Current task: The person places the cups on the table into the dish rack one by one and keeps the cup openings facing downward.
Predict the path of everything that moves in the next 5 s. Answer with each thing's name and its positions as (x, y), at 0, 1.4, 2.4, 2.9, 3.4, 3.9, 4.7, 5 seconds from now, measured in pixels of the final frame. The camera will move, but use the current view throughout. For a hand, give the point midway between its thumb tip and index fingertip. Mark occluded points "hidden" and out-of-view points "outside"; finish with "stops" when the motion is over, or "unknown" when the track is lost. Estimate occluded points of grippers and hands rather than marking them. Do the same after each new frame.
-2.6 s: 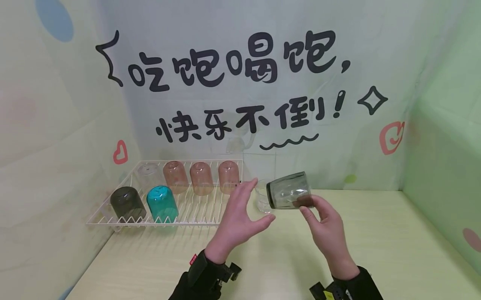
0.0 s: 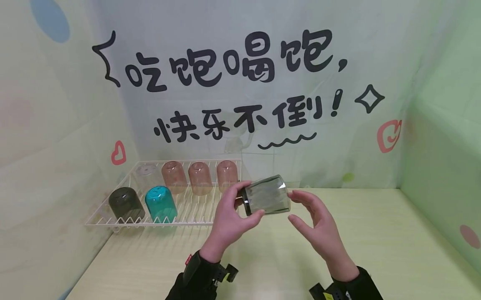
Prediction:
smoky gray faceted glass: (266, 196) (241, 193) (224, 192) (219, 193) (210, 194) (209, 197) (203, 201) (203, 201)
left hand: (253, 196) (232, 192) (217, 189) (211, 188) (203, 189) (202, 190) (199, 194) (199, 195)
right hand: (287, 203) (293, 205) (299, 208) (300, 209) (299, 210) (298, 210) (297, 209) (294, 207)

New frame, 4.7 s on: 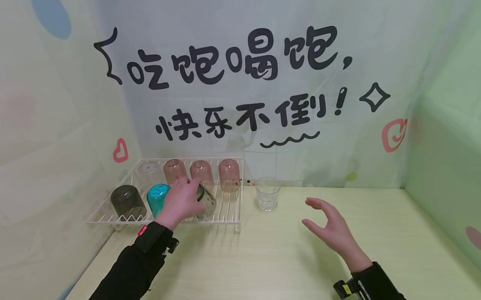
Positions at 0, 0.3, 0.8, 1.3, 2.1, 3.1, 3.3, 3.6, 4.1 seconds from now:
left hand: (200, 193) (201, 194) (201, 194) (202, 192) (203, 187) (209, 189) (210, 191) (214, 194) (219, 198)
right hand: (299, 208) (296, 207) (291, 206) (292, 204) (285, 202) (278, 199) (277, 198) (274, 198) (271, 197)

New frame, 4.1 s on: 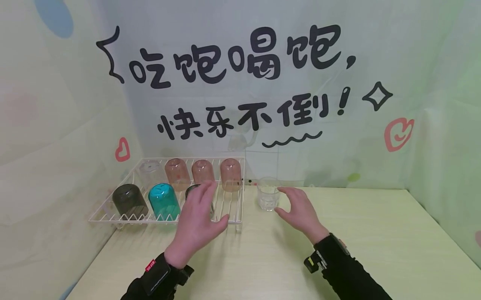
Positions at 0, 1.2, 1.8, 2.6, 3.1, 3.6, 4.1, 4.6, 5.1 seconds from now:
left hand: (221, 197) (228, 205) (230, 208) (233, 210) (233, 210) (239, 211) (242, 211) (249, 210) (255, 207)

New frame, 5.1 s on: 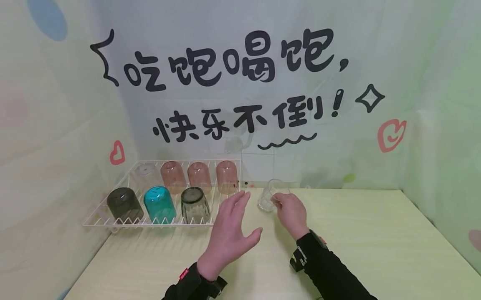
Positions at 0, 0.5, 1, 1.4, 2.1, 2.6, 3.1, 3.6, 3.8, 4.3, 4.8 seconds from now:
clear faceted glass: (273, 196) (275, 196) (280, 194) (284, 189) (285, 183) (282, 182) (277, 186) (273, 189) (271, 190) (269, 192) (268, 194)
left hand: (251, 209) (259, 203) (259, 199) (259, 196) (256, 190) (256, 187) (257, 188) (257, 190) (257, 190) (255, 191) (254, 192)
right hand: (270, 201) (274, 200) (281, 199) (287, 197) (289, 192) (290, 192) (286, 197) stops

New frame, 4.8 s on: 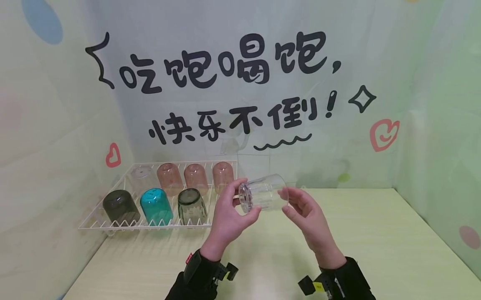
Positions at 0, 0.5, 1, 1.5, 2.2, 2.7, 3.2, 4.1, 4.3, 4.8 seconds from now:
clear faceted glass: (263, 194) (256, 195) (247, 197) (237, 198) (227, 195) (217, 190) (215, 192) (217, 195) (218, 197) (218, 199)
left hand: (249, 192) (243, 193) (235, 194) (228, 195) (218, 190) (212, 184) (210, 183) (214, 187) (217, 188) (219, 192)
right hand: (280, 198) (285, 201) (289, 207) (296, 212) (305, 218) (309, 220) (312, 221) (317, 226) stops

